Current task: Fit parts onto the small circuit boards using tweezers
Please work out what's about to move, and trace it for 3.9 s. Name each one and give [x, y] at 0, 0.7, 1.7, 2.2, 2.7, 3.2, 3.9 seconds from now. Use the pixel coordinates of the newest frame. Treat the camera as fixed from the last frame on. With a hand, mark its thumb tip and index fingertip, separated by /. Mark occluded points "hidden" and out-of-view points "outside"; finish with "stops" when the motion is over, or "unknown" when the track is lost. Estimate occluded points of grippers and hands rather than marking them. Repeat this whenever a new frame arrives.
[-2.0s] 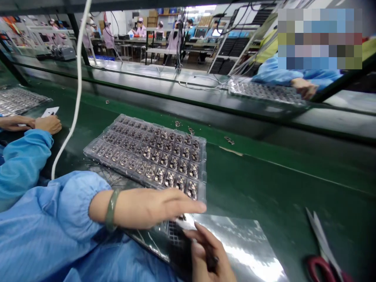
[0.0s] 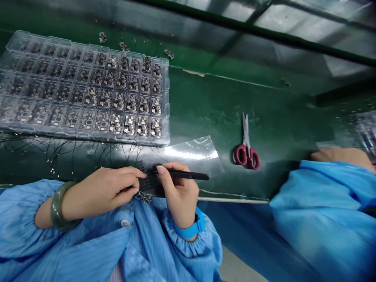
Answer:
black tweezers: [181, 175] [181, 171] [180, 172] [187, 174] [175, 175] [175, 177] [202, 204]
small circuit board: [143, 197] [141, 197] [142, 196] [143, 195] [142, 189] [141, 188] [144, 187]
left hand: [135, 188]/[133, 196] [135, 188]/[131, 196] [135, 187]/[133, 195] [135, 186]/[133, 192] [135, 179]/[134, 186] [135, 179]/[136, 185] [135, 180]/[137, 184]
right hand: [160, 168]/[161, 167] [161, 164]/[163, 167] [158, 166]/[160, 167] [169, 165]/[170, 167] [158, 168]/[159, 170] [156, 169]/[157, 171] [193, 191]/[176, 189]

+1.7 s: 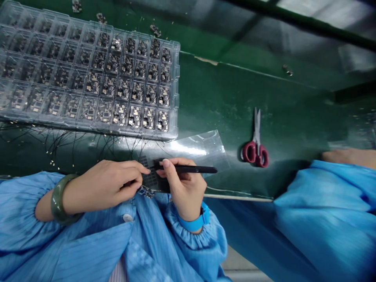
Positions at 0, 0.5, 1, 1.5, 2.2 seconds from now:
black tweezers: [187, 168] [195, 171] [182, 173] [182, 174] [214, 206]
small circuit board: [146, 192] [148, 191] [146, 185] [145, 184] [149, 184]
left hand: [139, 183]/[136, 190] [139, 181]/[137, 188] [139, 175]/[138, 181] [139, 175]/[140, 181] [139, 176]/[142, 180]
right hand: [164, 162]/[166, 162] [176, 161]/[177, 163] [165, 164]/[165, 166] [162, 165]/[163, 167] [204, 190]/[184, 188]

